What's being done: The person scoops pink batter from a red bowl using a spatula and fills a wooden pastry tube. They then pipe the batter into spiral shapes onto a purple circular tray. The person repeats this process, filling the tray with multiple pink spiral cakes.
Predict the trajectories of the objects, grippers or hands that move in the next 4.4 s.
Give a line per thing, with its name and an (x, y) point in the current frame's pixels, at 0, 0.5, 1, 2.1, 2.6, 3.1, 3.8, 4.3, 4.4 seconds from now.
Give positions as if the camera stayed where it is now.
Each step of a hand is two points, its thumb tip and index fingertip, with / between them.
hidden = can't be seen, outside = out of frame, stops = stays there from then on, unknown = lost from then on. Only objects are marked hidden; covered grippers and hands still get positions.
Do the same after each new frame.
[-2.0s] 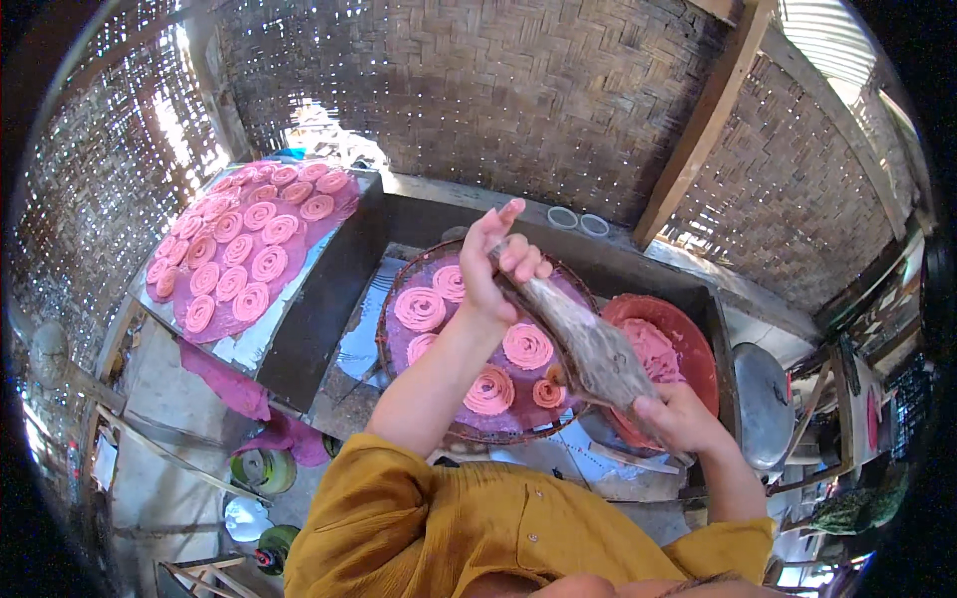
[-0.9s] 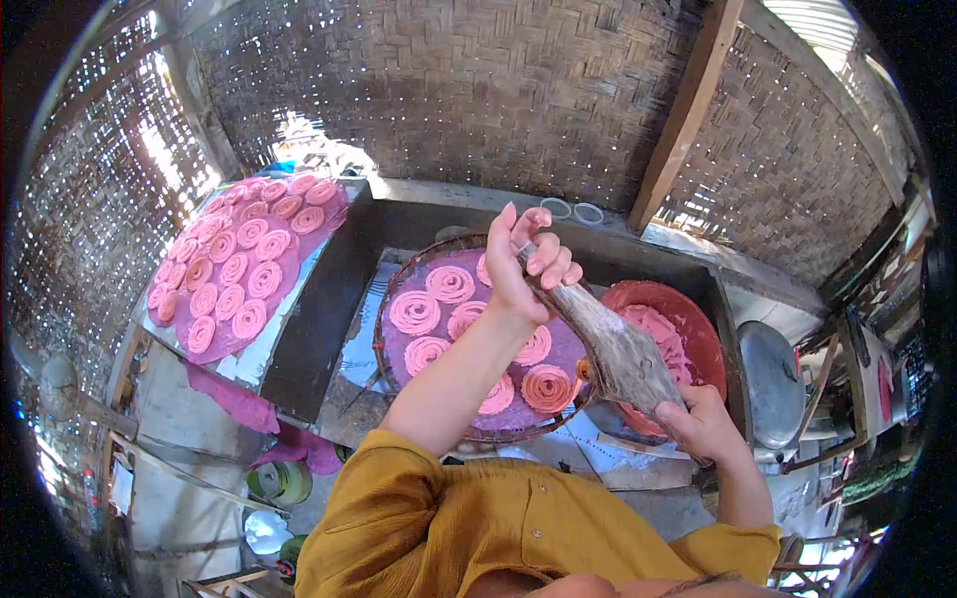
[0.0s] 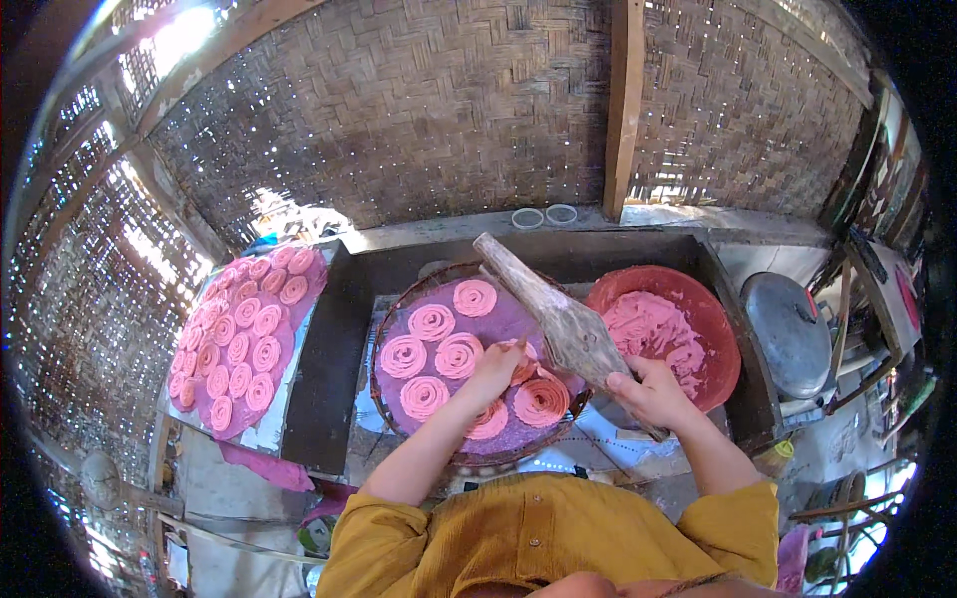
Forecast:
wooden press handle with white plunger: (577, 336) (596, 330) (405, 414) (345, 419) (572, 357) (599, 308) (277, 440) (261, 444) (260, 445)
wooden press handle with brass tube: (558, 354) (572, 347) hidden hidden (521, 397) (389, 361) (204, 403) (190, 393) (190, 393)
batter spatula: hidden hidden hidden hidden hidden hidden (660, 381) (702, 351) (701, 353)
left hand: (524, 352)/(528, 357) (523, 391)/(515, 389) (400, 372)/(404, 339) (365, 388)/(341, 372) (489, 410)/(487, 383) (394, 346)/(419, 320) (221, 420)/(221, 396) (212, 418)/(212, 396) (211, 419)/(210, 396)
right hand: (611, 381)/(615, 378) (626, 376)/(624, 374) (567, 389)/(563, 359) (429, 402)/(430, 350) (537, 414)/(527, 330) (699, 310)/(729, 265) (682, 391)/(683, 389) (717, 361)/(718, 366) (716, 362)/(717, 366)

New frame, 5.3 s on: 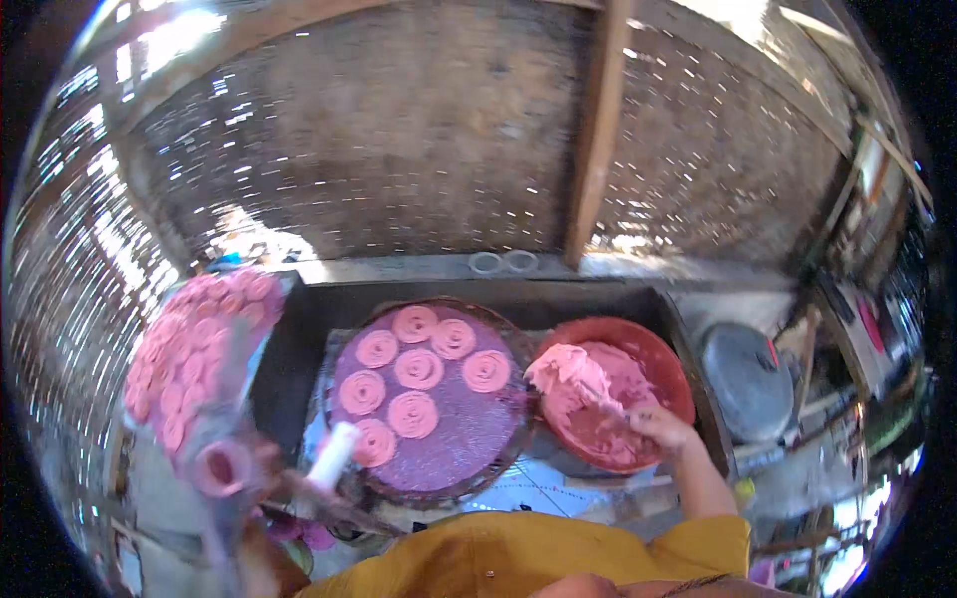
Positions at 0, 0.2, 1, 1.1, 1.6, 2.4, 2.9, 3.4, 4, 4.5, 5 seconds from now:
wooden press handle with white plunger: (314, 486) (324, 492) (372, 517) (347, 512) (364, 521) (358, 526) (367, 514) (489, 475) (512, 453) (510, 449) (471, 432)
wooden press handle with brass tube: (221, 466) (365, 452) (338, 457) (316, 454) (387, 452) (368, 453) (374, 442) (452, 396) (458, 353) (465, 350) (395, 359)
batter spatula: (586, 389) (511, 406) (400, 457) (391, 444) (436, 455) (441, 440) (426, 461) (474, 360) (508, 441) (519, 446) (604, 383)
left hand: (230, 464)/(244, 427) (367, 457)/(360, 415) (357, 454)/(354, 426) (350, 452)/(346, 422) (387, 460)/(382, 429) (379, 459)/(371, 420) (387, 447)/(377, 407) (424, 359)/(454, 343) (431, 322)/(459, 317) (457, 337)/(468, 326) (432, 365)/(426, 341)
right hand: (630, 422)/(616, 425) (571, 438)/(534, 453) (478, 459)/(454, 455) (508, 443)/(487, 437) (443, 467)/(425, 457) (472, 456)/(485, 424) (446, 465)/(438, 463) (518, 415)/(527, 393) (552, 455)/(565, 443) (557, 471)/(574, 456) (626, 420)/(641, 406)

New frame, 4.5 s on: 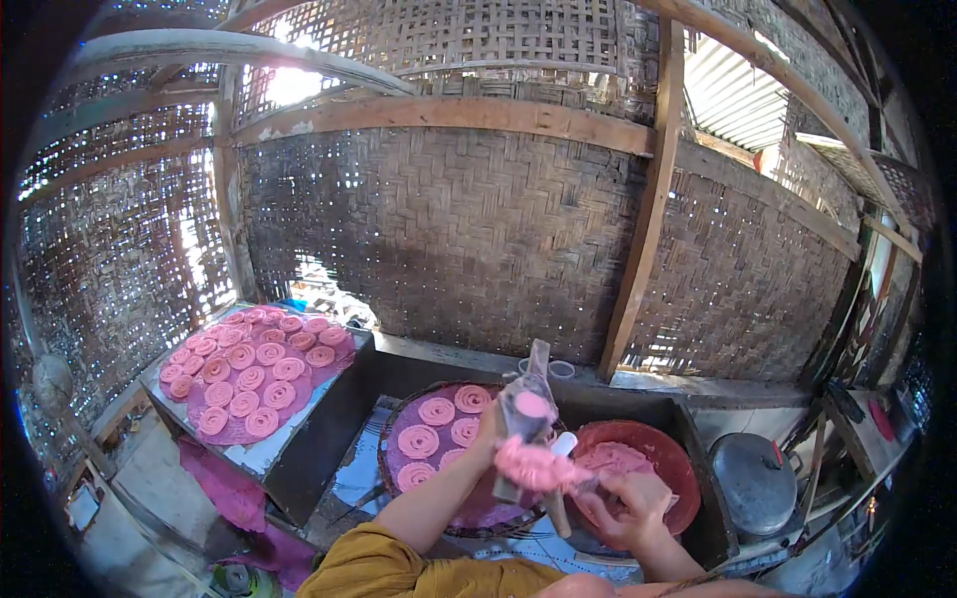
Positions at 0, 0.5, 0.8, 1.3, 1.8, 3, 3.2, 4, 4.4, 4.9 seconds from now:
wooden press handle with white plunger: (550, 490) (525, 469) (534, 478) (559, 438) (499, 433) (474, 361) (425, 345) (266, 443) (277, 450) (305, 447)
wooden press handle with brass tube: (529, 410) (477, 405) (433, 399) (452, 469) (451, 462) (466, 425) (430, 416) (301, 488) (308, 497) (330, 488)
batter spatula: (565, 475) (628, 447) hidden hidden hidden hidden hidden hidden hidden hidden
left hand: (526, 398)/(534, 392) (506, 414)/(503, 397) (467, 432)/(471, 406) (462, 485)/(475, 440) (473, 496)/(473, 468) (476, 438)/(471, 408) (428, 413)/(432, 388) (256, 458)/(296, 432) (272, 452)/(300, 438) (306, 462)/(313, 444)
right hand: (591, 498)/(606, 483) (643, 475)/(656, 465) (600, 481)/(599, 473) (566, 472)/(560, 420) (493, 519)/(504, 455) (485, 441)/(460, 447) (481, 446)/(462, 450) (405, 470)/(417, 468) (406, 473)/(415, 474) (587, 433)/(586, 434)

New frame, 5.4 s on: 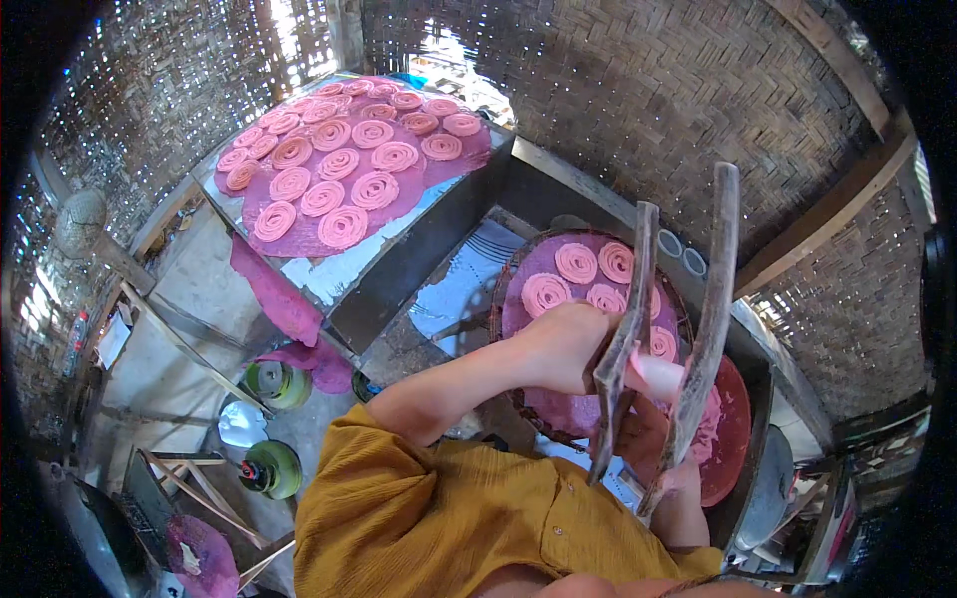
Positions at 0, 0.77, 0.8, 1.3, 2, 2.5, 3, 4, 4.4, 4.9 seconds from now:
wooden press handle with white plunger: (697, 386) (766, 430) (766, 430) (790, 447) (792, 453) (790, 458) (805, 507) (717, 387) (677, 377) (698, 384)
wooden press handle with brass tube: (616, 371) (703, 395) (703, 395) (736, 405) (743, 415) (748, 422) (783, 461) (659, 403) (627, 398) (653, 398)
left hand: (608, 384)/(610, 345) (524, 418)/(532, 392) (523, 417)/(531, 390) (465, 379)/(460, 361) (473, 369)/(468, 361) (415, 335)/(421, 328) (716, 394)/(718, 383) (682, 276)/(702, 248) (600, 237)/(642, 262) (595, 232)/(655, 260)
right hand: (684, 466)/(647, 385) (700, 504)/(696, 401) (699, 504)/(695, 402) (710, 513)/(709, 416) (717, 521)/(728, 424) (723, 519)/(729, 430) (745, 545)/(761, 466) (715, 473)/(675, 420) (709, 462)/(661, 421) (722, 477)/(682, 429)

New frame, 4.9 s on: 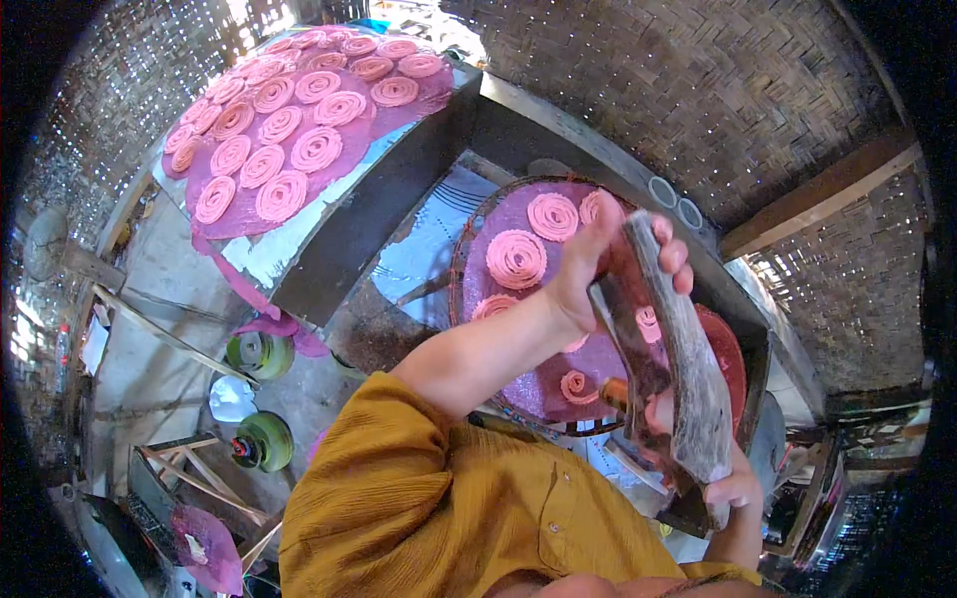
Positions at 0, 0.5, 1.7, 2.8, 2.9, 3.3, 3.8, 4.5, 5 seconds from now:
wooden press handle with white plunger: (697, 389) (693, 393) (689, 430) (695, 406) (693, 407) (699, 406) (704, 408) (707, 345) (707, 335)
wooden press handle with brass tube: (640, 401) (636, 391) (654, 416) (663, 375) (662, 375) (667, 378) (673, 379) (672, 357) (671, 354)
left hand: (574, 187)/(653, 228) (551, 157)/(659, 220) (664, 280)/(690, 316) (574, 387)/(585, 373) (566, 383)/(587, 366) (548, 387)/(567, 373) (564, 388)/(574, 369) (669, 179)/(707, 189) (660, 175)/(689, 173)
right hand: (712, 494)/(674, 422) (694, 515)/(672, 430) (674, 530)/(673, 472) (679, 492)/(678, 440) (679, 493)/(679, 439) (684, 497)/(677, 442) (687, 497)/(681, 439) (722, 376)/(681, 382) (717, 385)/(683, 402)

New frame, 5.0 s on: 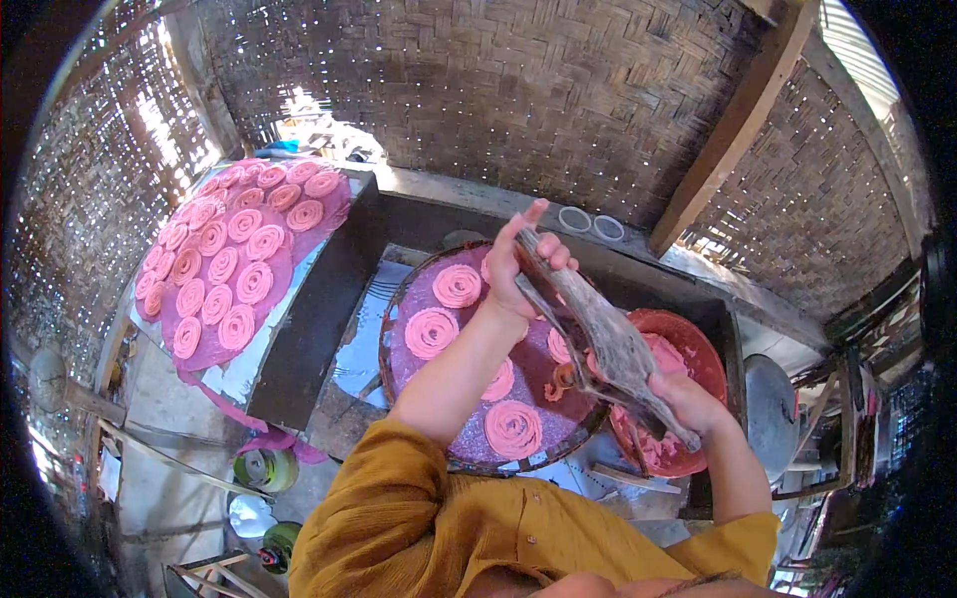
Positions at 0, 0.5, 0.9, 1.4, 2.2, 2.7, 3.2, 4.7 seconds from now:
wooden press handle with white plunger: (616, 341) (627, 369) (621, 362) (632, 360) (594, 343) (646, 348) (668, 442) (567, 469)
wooden press handle with brass tube: (586, 371) (594, 389) (586, 377) (601, 370) (563, 346) (616, 351) (643, 431) (552, 472)
round tray with purple mesh mat: (493, 356) (493, 356) (493, 356) (493, 356) (493, 356) (493, 356) (508, 352) (507, 341)
left hand: (516, 219)/(544, 205) (512, 222)/(550, 206) (491, 208)/(533, 188) (527, 209)/(571, 195) (530, 329)/(531, 334) (532, 366)/(526, 367) (482, 357)/(481, 337) (417, 299)/(437, 276)
right hand: (650, 381)/(632, 407) (662, 411)/(645, 417) (654, 409)/(642, 414) (656, 412)/(657, 412) (609, 392)/(606, 389) (654, 398)/(636, 403) (647, 515)/(649, 486) (597, 378)/(604, 375)

